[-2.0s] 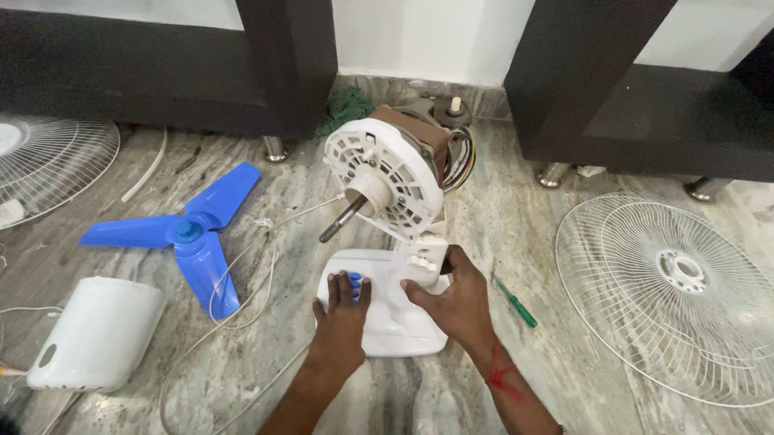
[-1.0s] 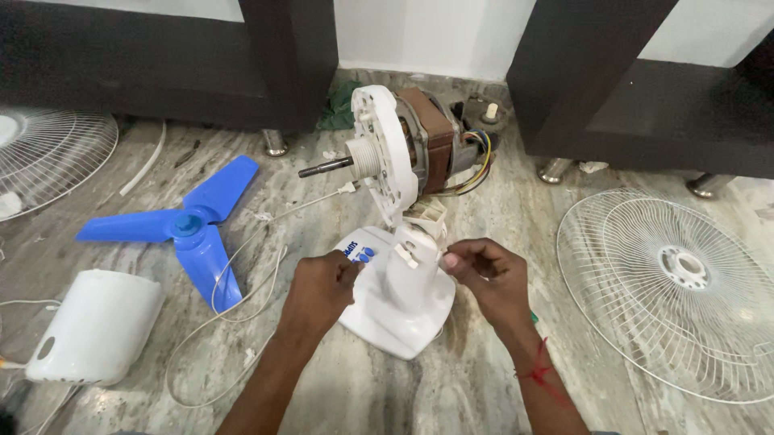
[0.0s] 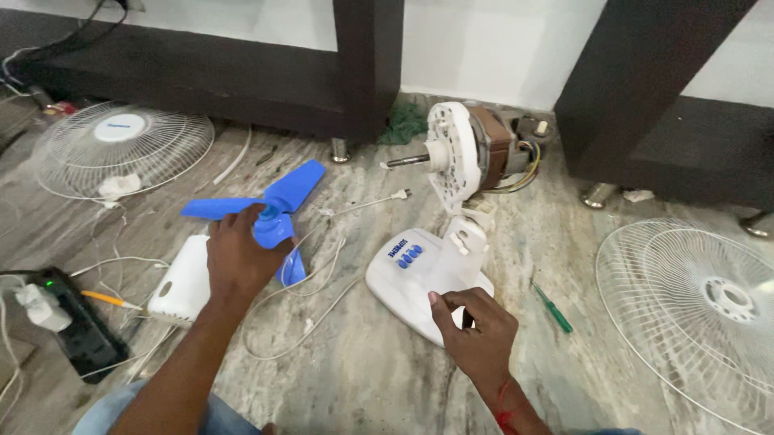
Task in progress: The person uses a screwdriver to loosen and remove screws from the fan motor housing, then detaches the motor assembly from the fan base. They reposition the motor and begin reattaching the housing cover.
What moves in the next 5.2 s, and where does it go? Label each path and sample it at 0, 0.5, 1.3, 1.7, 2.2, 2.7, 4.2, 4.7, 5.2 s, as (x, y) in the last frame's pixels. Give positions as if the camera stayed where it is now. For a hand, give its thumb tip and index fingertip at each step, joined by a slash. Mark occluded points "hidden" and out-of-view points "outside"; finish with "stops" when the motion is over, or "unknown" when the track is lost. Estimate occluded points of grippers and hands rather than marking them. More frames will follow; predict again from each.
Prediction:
white plastic motor cover: (184, 282) (208, 271) (208, 260) (275, 253) (381, 294) (384, 287) (446, 284) (614, 264) (617, 238)
left hand: (291, 243)/(262, 206) (249, 280)/(181, 238) (232, 280)/(174, 229) (292, 276)/(251, 213) (365, 342)/(366, 258) (372, 338)/(371, 250) (371, 291)/(374, 244) (421, 270)/(393, 224) (491, 255)/(453, 197)
right hand: (433, 296)/(441, 302) (425, 304)/(433, 304) (445, 296)/(450, 299) (449, 292)/(453, 295) (420, 308)/(427, 294) (438, 320)/(440, 296) (438, 328)/(506, 302) (575, 297)/(696, 298) (581, 278)/(674, 269)

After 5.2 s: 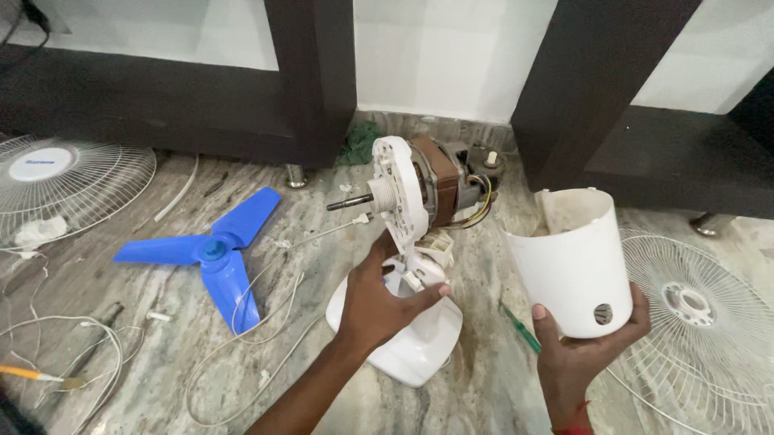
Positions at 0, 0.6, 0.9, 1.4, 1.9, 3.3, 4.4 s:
white table fan base with motor: (414, 254) (412, 255) (399, 257) (402, 261) (405, 258) (410, 265) (407, 270)
white plastic motor cover: (571, 263) (557, 253) (571, 246) (538, 231) (543, 200) (528, 201) (516, 218)
left hand: (445, 292)/(401, 229) (441, 297)/(407, 247) (419, 304)/(399, 265) (416, 311)/(364, 225) (376, 270)/(320, 181) (396, 289)/(374, 205) (394, 292)/(373, 208)
right hand: (540, 307)/(630, 291) (567, 294)/(613, 266) (603, 284)/(614, 244) (581, 254)/(570, 225) (591, 228)/(575, 196) (586, 227)/(575, 200) (568, 256)/(558, 252)

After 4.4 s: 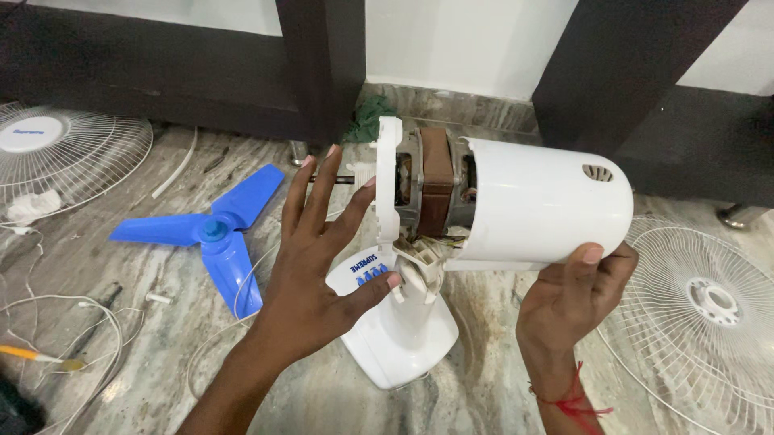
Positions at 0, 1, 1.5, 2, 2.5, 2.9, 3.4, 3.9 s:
white plastic motor cover: (541, 203) (499, 190) (489, 191) stops
left hand: (399, 283)/(378, 187) (402, 284)/(381, 186) (402, 287)/(381, 187) (401, 285)/(380, 187) (399, 282)/(379, 186) (404, 285)/(383, 187) (380, 273)/(302, 181) (410, 280)/(423, 265)
right hand: (601, 250)/(586, 244) (549, 246)/(562, 229) (525, 239)/(558, 227) (545, 239)/(558, 226) (549, 235)/(564, 177) (527, 241)/(575, 176) (521, 251)/(597, 204) (418, 295)/(502, 242)

